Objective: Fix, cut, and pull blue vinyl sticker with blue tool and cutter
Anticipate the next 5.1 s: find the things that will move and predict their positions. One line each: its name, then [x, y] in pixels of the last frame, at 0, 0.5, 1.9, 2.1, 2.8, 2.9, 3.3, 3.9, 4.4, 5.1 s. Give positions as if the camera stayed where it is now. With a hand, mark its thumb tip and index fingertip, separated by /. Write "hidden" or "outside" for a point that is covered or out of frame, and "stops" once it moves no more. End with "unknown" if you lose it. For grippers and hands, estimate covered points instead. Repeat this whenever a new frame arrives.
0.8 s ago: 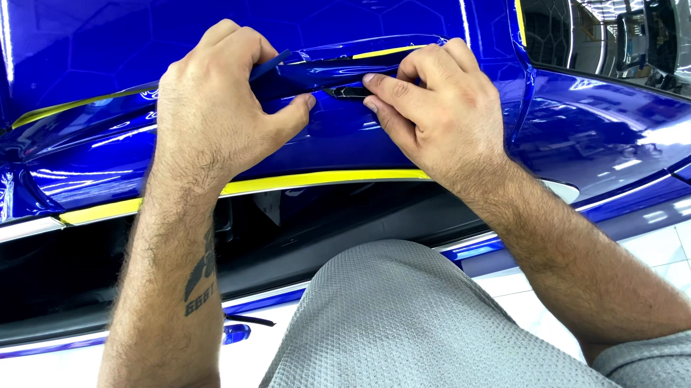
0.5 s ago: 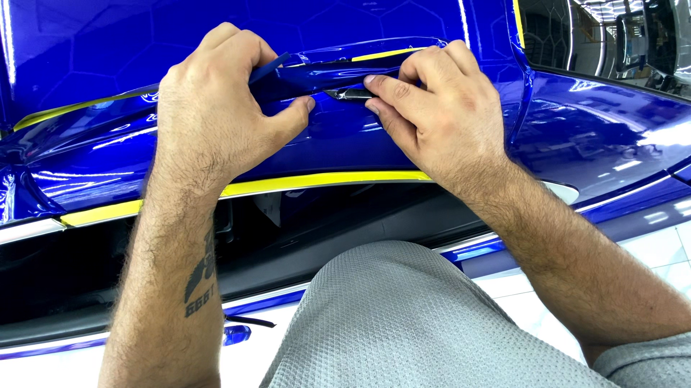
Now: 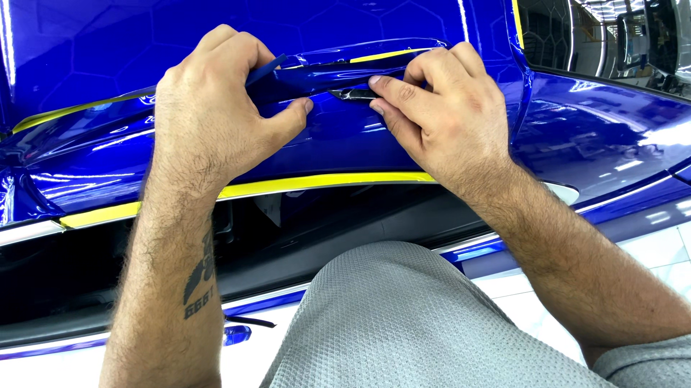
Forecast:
black and red cutter knife: [364, 95] [374, 93] [394, 90] [398, 90] [408, 88] [409, 88] [417, 86] [427, 84] [430, 81] [436, 79]
thin blue wrap tool: [266, 69] [264, 70] [257, 75] [258, 75] [256, 76] [256, 76] [255, 78] [253, 79] [249, 79] [245, 81]
left hand: [308, 102]/[266, 78] [306, 104]/[265, 82] [300, 108]/[261, 83] [300, 108]/[261, 83] [299, 109]/[261, 84] [300, 109]/[261, 84] [300, 109]/[261, 85] [299, 109]/[261, 85] [297, 110]/[259, 85] [294, 110]/[256, 89]
right hand: [375, 94]/[376, 80] [384, 93]/[387, 79] [405, 92]/[406, 77] [408, 92]/[409, 76] [418, 88]/[421, 76] [419, 88]/[422, 76] [426, 87]/[431, 73] [436, 83]/[441, 68] [439, 78]/[444, 67] [441, 79]/[450, 64]

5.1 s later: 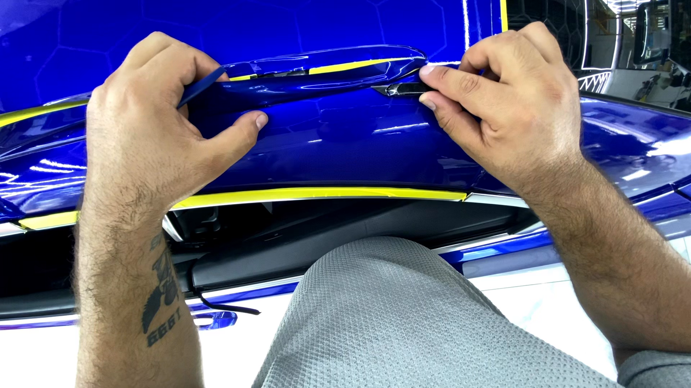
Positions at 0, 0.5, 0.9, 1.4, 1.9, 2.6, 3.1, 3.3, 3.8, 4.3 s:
black and red cutter knife: [416, 88] [421, 89] [424, 86] [429, 82] [431, 79] [554, 68] [524, 123] [492, 136] [477, 168] [459, 172]
thin blue wrap tool: [202, 85] [198, 89] [197, 90] [196, 90] [190, 94] [332, 93] [282, 97] [230, 55] [191, 64] [153, 58]
blue vinyl strip: [293, 85] [293, 85] [293, 85] [293, 85] [293, 85] [353, 84] [294, 87] [281, 64] [229, 72] [203, 93]
left hand: [259, 116]/[215, 95] [259, 120]/[211, 95] [259, 119]/[211, 94] [258, 120]/[210, 96] [256, 115]/[229, 84] [339, 101]/[335, 86] [294, 87]/[302, 80] [256, 60]/[256, 40] [218, 59]/[196, 22] [193, 67]/[198, 33]
right hand: [421, 88]/[432, 72] [427, 86]/[436, 70] [428, 82]/[437, 67] [434, 79]/[443, 65] [434, 76]/[441, 58] [551, 53]/[541, 48] [497, 121]/[497, 108] [464, 134]/[468, 123] [454, 171]/[452, 160] [435, 178]/[439, 157]

